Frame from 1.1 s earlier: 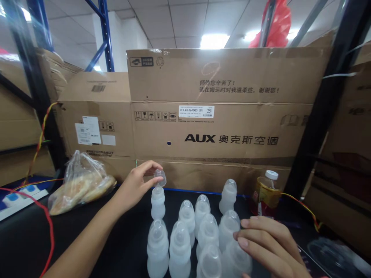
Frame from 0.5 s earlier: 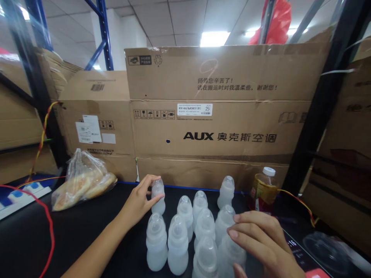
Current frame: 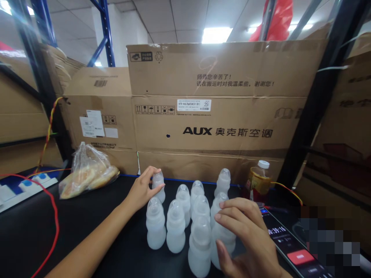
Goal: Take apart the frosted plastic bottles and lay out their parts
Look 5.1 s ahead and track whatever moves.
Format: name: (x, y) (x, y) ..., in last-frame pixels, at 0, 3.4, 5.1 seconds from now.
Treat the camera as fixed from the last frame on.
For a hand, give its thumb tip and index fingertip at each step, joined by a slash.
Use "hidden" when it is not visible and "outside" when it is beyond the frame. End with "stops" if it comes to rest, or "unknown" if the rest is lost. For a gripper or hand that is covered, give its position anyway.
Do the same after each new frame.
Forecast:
frosted plastic baby bottle: (159, 191) outside (241, 224)
clear dome bottle cap: (158, 178) outside (244, 203)
right hand: (223, 232)/(215, 222) outside/(185, 253) outside/(253, 250)

